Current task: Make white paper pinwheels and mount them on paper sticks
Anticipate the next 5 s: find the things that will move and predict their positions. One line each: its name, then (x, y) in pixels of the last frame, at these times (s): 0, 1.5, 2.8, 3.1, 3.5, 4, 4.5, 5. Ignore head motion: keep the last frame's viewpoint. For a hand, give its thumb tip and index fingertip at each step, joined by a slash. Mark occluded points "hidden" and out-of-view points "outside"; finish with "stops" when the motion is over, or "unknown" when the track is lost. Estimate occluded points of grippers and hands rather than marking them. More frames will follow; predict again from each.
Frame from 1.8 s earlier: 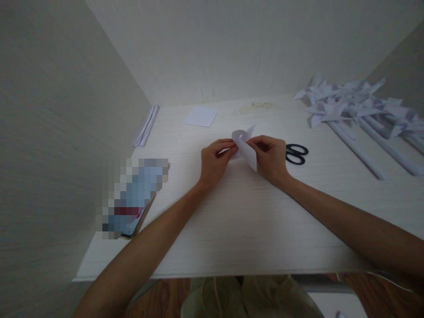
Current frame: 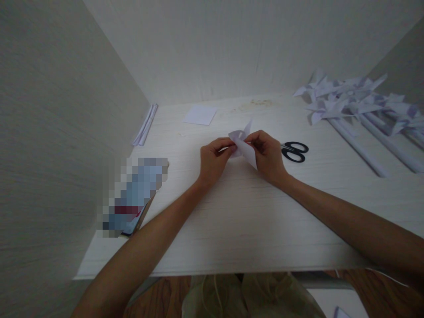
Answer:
left hand: (236, 147)/(239, 145) (236, 149)/(241, 149) (236, 148)/(237, 152) (237, 149)/(239, 155) (239, 152)/(242, 157) (234, 151)/(237, 155) stops
right hand: (245, 144)/(246, 147) (244, 139)/(252, 154) (243, 145)/(247, 151) (246, 142)/(247, 151) (245, 146)/(249, 154) (246, 143)/(249, 149) (247, 144)/(249, 145) (245, 149)/(245, 150)

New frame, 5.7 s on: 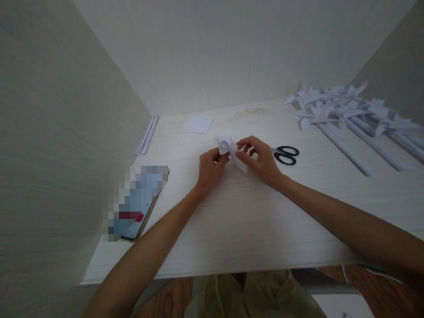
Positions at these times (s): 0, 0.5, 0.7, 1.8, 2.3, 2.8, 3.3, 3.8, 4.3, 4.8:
white paper pinwheel head: (231, 150) (231, 148) (231, 148) (241, 145) (248, 141) (247, 140) (261, 132) (250, 137) (247, 139) (236, 142)
rolled white paper stick: (150, 136) (150, 136) (150, 136) (150, 136) (150, 125) (152, 125) (225, 180) (234, 196) (237, 197) (244, 201)
left hand: (228, 153)/(231, 159) (230, 156)/(233, 162) (230, 157)/(235, 163) (226, 150)/(230, 158) (156, 133)/(158, 133) (162, 128)/(161, 127) (232, 157)/(234, 149) (238, 162)/(242, 160) (240, 162)/(243, 160) (240, 161)/(241, 154)
right hand: (237, 154)/(237, 150) (237, 158)/(235, 153) (236, 158)/(235, 153) (241, 152)/(242, 149) (245, 148)/(245, 146) (243, 146)/(245, 144) (258, 136)/(260, 135) (250, 143)/(251, 138) (249, 145)/(248, 140) (243, 150)/(243, 145)

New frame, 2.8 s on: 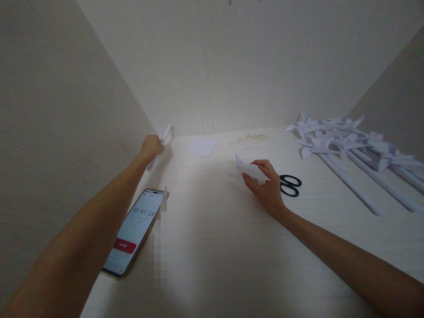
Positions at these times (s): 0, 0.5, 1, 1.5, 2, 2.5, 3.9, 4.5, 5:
white paper pinwheel head: (250, 170) (263, 162) (254, 166) (250, 167) (240, 170) (240, 171) (243, 172) (244, 172) (236, 166)
rolled white paper stick: (159, 147) (227, 211) (236, 232) (239, 233) (247, 239) (247, 237) (241, 230) stops
left hand: (168, 150)/(167, 149) (235, 186)/(237, 177) (241, 192)/(245, 190) (243, 192)/(247, 191) (243, 192)/(244, 183) (244, 194)/(247, 180) (241, 193)/(237, 172) (242, 192)/(236, 170) (238, 187)/(235, 173)
right hand: (247, 175)/(249, 174) (261, 166)/(264, 166) (254, 173)/(254, 168) (252, 175)/(251, 170) (246, 179)/(246, 174) (244, 181)/(245, 178) (246, 175)/(247, 178) (248, 174)/(247, 178) (255, 170)/(253, 170)

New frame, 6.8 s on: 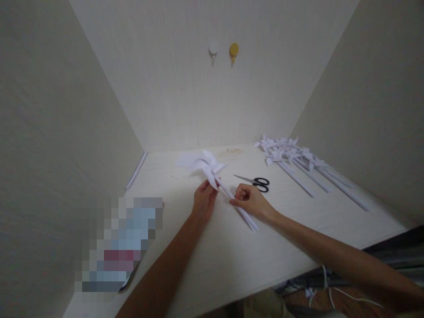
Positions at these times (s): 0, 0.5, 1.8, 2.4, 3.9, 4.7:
white paper pinwheel head: (209, 168) (278, 157) (295, 168) stops
rolled white paper stick: (235, 203) (304, 186) stops
square white paper sheet: (187, 159) (187, 159) (187, 159) (194, 161) (228, 195) (222, 197)
left hand: (217, 182)/(216, 179) (214, 182)/(216, 180) (174, 167)/(175, 167) (196, 168)/(195, 167) (235, 237)/(236, 212) (225, 239)/(224, 207)
right hand: (230, 202)/(239, 200) (296, 187)/(300, 185) unknown

